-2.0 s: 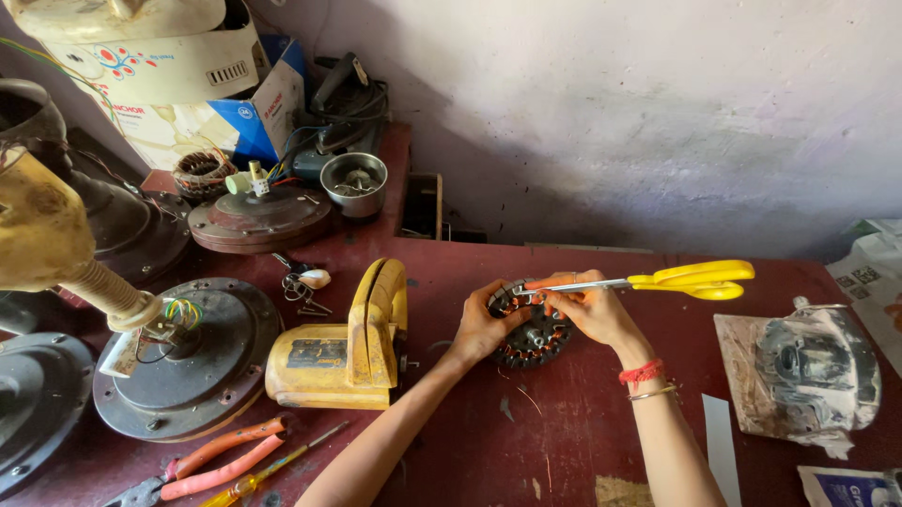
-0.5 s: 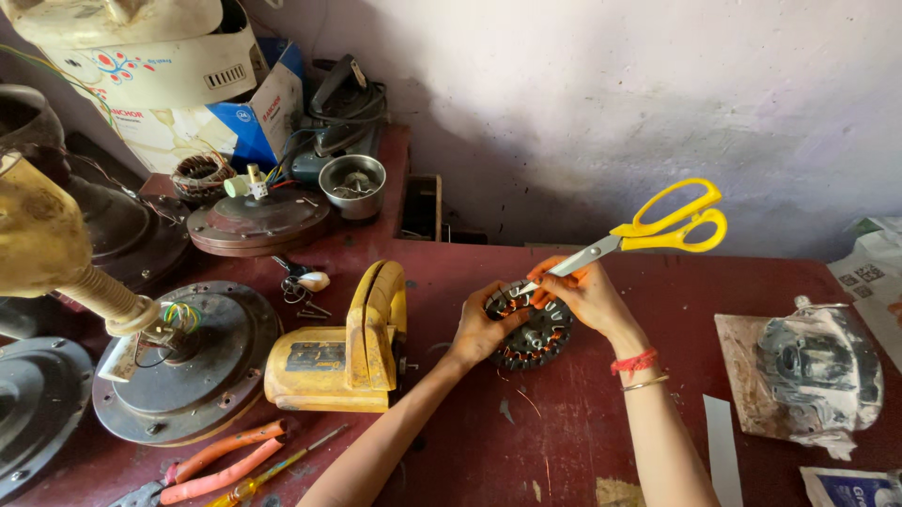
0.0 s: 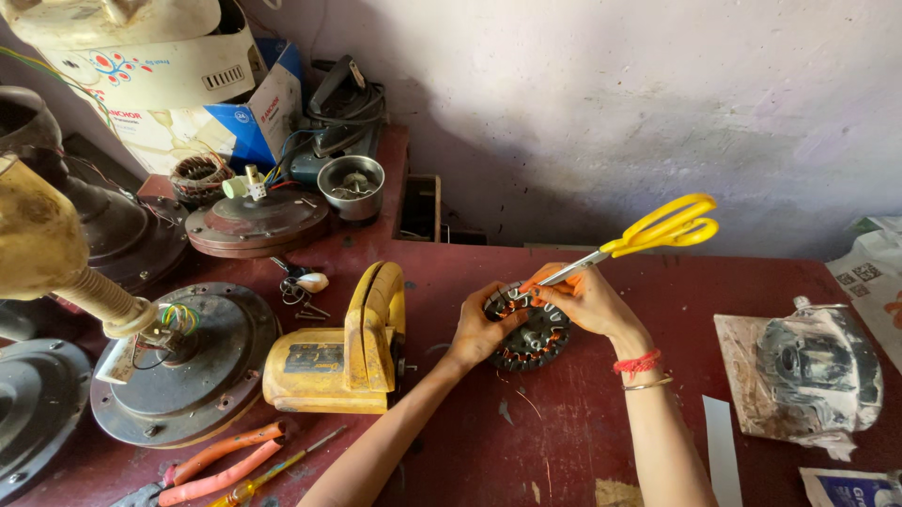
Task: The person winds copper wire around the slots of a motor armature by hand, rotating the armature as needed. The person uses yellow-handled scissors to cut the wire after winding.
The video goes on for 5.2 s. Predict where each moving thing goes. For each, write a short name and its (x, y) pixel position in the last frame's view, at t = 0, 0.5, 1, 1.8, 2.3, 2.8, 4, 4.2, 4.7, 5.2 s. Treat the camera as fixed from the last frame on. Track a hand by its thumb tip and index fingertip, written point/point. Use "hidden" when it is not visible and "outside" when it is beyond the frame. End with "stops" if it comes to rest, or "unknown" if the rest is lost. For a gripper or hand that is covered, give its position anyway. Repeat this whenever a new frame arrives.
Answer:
yellow-handled scissors: (620, 245) (622, 250) (634, 296) (592, 301) (597, 311) stops
thin copper wire: (527, 400) (527, 400) (527, 400) (527, 400) (525, 392) hidden (583, 394) (582, 395) (581, 402) (573, 409)
left hand: (528, 314)/(521, 300) (528, 314)/(520, 299) (526, 313)/(519, 300) (526, 314)/(520, 299) (526, 312)/(518, 301) (529, 312)/(520, 301) (509, 296)/(517, 292) stops
right hand: (535, 294)/(527, 291) (535, 293)/(527, 290) (536, 310)/(522, 302) (645, 354)/(636, 344) (516, 355)/(535, 350) (511, 339)/(512, 349) (525, 283)/(525, 276) (526, 280)/(526, 275) (523, 276)/(526, 271) (520, 273)/(527, 273)

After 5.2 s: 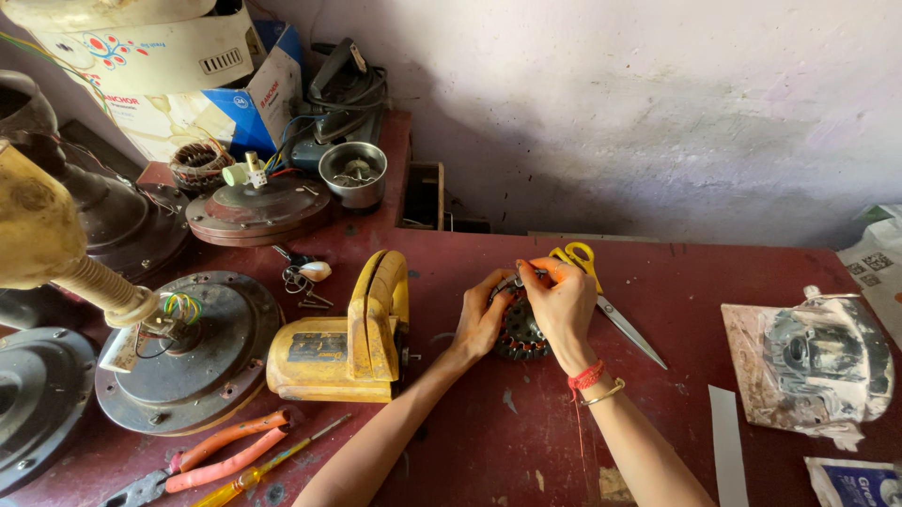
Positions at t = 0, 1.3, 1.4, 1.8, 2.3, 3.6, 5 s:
thin copper wire: (576, 401) (585, 374) (582, 373) (579, 377) (577, 392) (568, 406) (579, 259)
left hand: (506, 291)/(519, 280) (515, 294)/(507, 276) (516, 296)/(509, 279) (516, 300)/(514, 282) (517, 300)/(515, 284) (534, 309)/(509, 275) (518, 279)/(514, 278)
right hand: (522, 264)/(529, 265) (537, 267)/(535, 260) (533, 269)/(532, 262) (534, 271)/(526, 260) (534, 286)/(533, 272) (534, 339)/(526, 328) (675, 289)/(603, 255)

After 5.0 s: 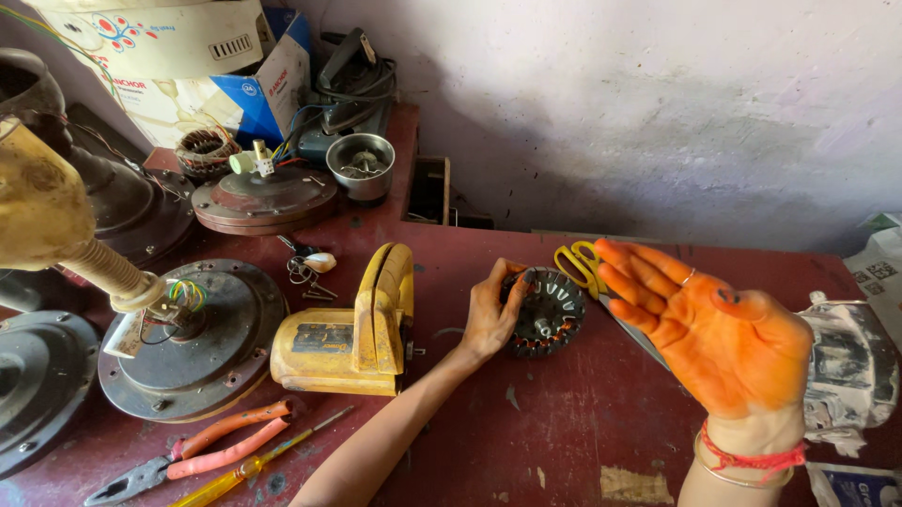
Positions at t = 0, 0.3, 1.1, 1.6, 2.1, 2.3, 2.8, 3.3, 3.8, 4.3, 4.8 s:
thin copper wire: (592, 256) (574, 213) (570, 215) (576, 261) (590, 288) (596, 298) (571, 288) (572, 300) (559, 370) (536, 373) (531, 343)
left hand: (526, 276)/(522, 275) (526, 276)/(523, 273) (526, 280)/(522, 260) (527, 282)/(517, 265) (526, 281)/(520, 274) (534, 294)/(521, 278) (535, 295)/(522, 278) (534, 295)/(521, 280) (534, 295)/(517, 273) (542, 302)/(514, 271) (511, 278)/(517, 270)
right hand: (691, 290)/(617, 253) (625, 250)/(605, 220) (606, 244)/(587, 216) (585, 248)/(565, 224) (584, 254)/(563, 233) (580, 265)/(558, 247) (598, 303)/(569, 288) (603, 315)/(573, 302) (608, 386)/(560, 374) (579, 393)/(541, 385) (572, 366)/(531, 349)

